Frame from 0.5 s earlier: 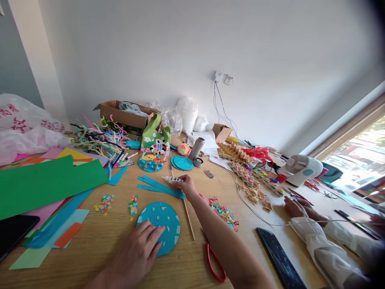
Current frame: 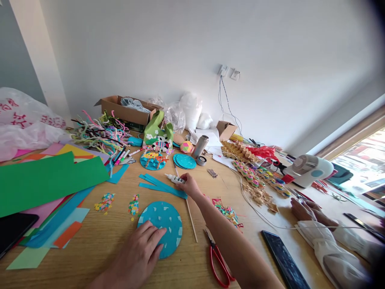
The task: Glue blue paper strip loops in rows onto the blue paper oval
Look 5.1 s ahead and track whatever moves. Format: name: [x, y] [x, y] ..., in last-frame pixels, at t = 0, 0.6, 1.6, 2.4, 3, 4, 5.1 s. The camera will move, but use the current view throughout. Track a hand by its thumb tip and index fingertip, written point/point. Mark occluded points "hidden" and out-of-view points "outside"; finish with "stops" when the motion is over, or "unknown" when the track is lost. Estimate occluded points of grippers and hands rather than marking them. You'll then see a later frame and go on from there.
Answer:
blue paper strip: [161, 189] [161, 189] [161, 189] [164, 189] [165, 190] [155, 212] [152, 213]
left hand: [159, 241]/[169, 232] [159, 243]/[169, 236] [159, 241]/[167, 236] [157, 228]/[161, 226] [158, 231]/[162, 230] [137, 201]/[129, 188] [145, 206]/[140, 195]
right hand: [176, 186]/[181, 179] [176, 184]/[180, 178] [174, 192]/[174, 191] [180, 189]/[180, 187] [177, 192]/[179, 190] [177, 214]/[175, 210] [162, 221]/[164, 215]

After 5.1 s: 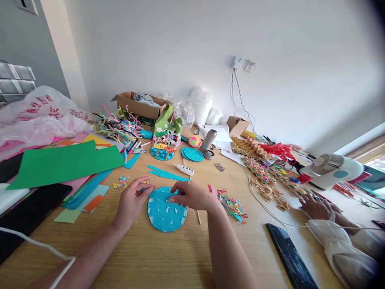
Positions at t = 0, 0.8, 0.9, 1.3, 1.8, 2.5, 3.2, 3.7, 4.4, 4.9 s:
left hand: [155, 185]/[151, 178] [156, 191]/[153, 179] [157, 192]/[154, 181] [156, 191]/[154, 180] [137, 194]/[146, 180] [135, 205]/[151, 191] [139, 205]/[153, 192] [139, 207]/[154, 194] [143, 207]/[155, 196] [158, 203]/[155, 195]
right hand: [170, 200]/[171, 196] [172, 194]/[173, 197] [170, 196]/[170, 196] [175, 190]/[170, 192] [169, 191]/[167, 194] [168, 196]/[168, 200] [169, 195]/[167, 198] [168, 195]/[166, 196] [165, 193]/[164, 196] [163, 190]/[161, 190]

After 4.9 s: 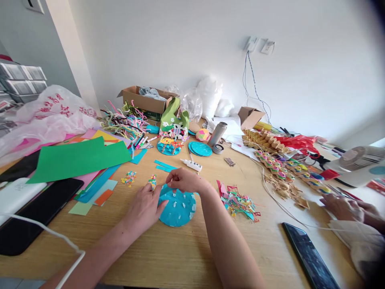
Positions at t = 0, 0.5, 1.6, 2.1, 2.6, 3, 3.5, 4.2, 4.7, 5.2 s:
blue paper strip: [167, 189] [172, 187] [179, 189] stops
left hand: [164, 198]/[161, 190] [164, 191]/[161, 189] [162, 191]/[160, 189] [163, 191]/[160, 189] stops
right hand: [169, 185]/[167, 186] [180, 192]/[178, 187] [190, 188]/[193, 185] [191, 187]/[196, 188] [190, 188]/[196, 189] [189, 190]/[195, 190] [188, 191]/[194, 191] [190, 192]/[195, 192] [191, 193]/[195, 195] [191, 192]/[194, 196]

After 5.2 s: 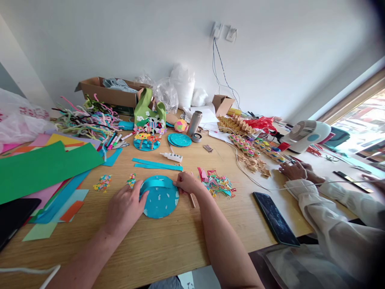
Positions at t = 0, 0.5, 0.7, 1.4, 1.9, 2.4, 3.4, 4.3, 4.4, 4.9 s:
blue paper oval: [160, 197] [160, 197] [160, 197] [160, 197] [160, 197] [159, 198] [155, 189] [153, 191] stops
left hand: [145, 190]/[142, 183] [145, 191]/[142, 185] [142, 191]/[141, 188] [144, 194]/[142, 190] [142, 194]/[143, 188] [133, 193]/[139, 184] [139, 180]/[138, 182] [136, 179]/[135, 179] stops
right hand: [174, 185]/[177, 187] [174, 184]/[177, 187] [173, 185]/[176, 187] [173, 183]/[178, 185] [173, 181]/[180, 189] [174, 182]/[180, 188] [174, 174]/[178, 179] [174, 177]/[177, 180] stops

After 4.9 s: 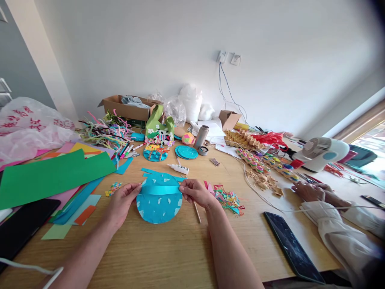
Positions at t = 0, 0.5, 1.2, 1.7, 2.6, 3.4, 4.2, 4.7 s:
blue paper strip: [160, 189] [162, 190] [167, 196] stops
blue paper oval: [159, 200] [161, 207] [167, 214] stops
left hand: [146, 186]/[144, 189] [148, 190]/[145, 191] [147, 200]/[149, 197] [156, 204]/[157, 200] [157, 205]/[163, 200] [154, 200]/[160, 197] [155, 210]/[164, 202] [160, 202]/[164, 199]
right hand: [179, 189]/[183, 192] [178, 195]/[184, 199] [189, 184]/[190, 190] [170, 204]/[169, 196] [178, 202]/[168, 199] [175, 213]/[167, 206] [176, 208]/[166, 202] [176, 205]/[165, 201]

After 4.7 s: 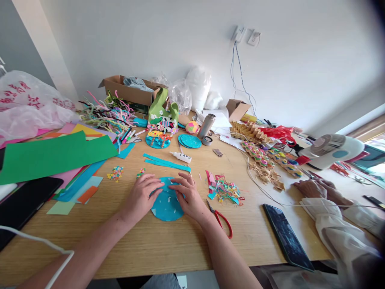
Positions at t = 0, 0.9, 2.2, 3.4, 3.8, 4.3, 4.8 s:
right hand: [177, 191]/[166, 187] [174, 204]/[170, 186] [174, 202]/[170, 188] stops

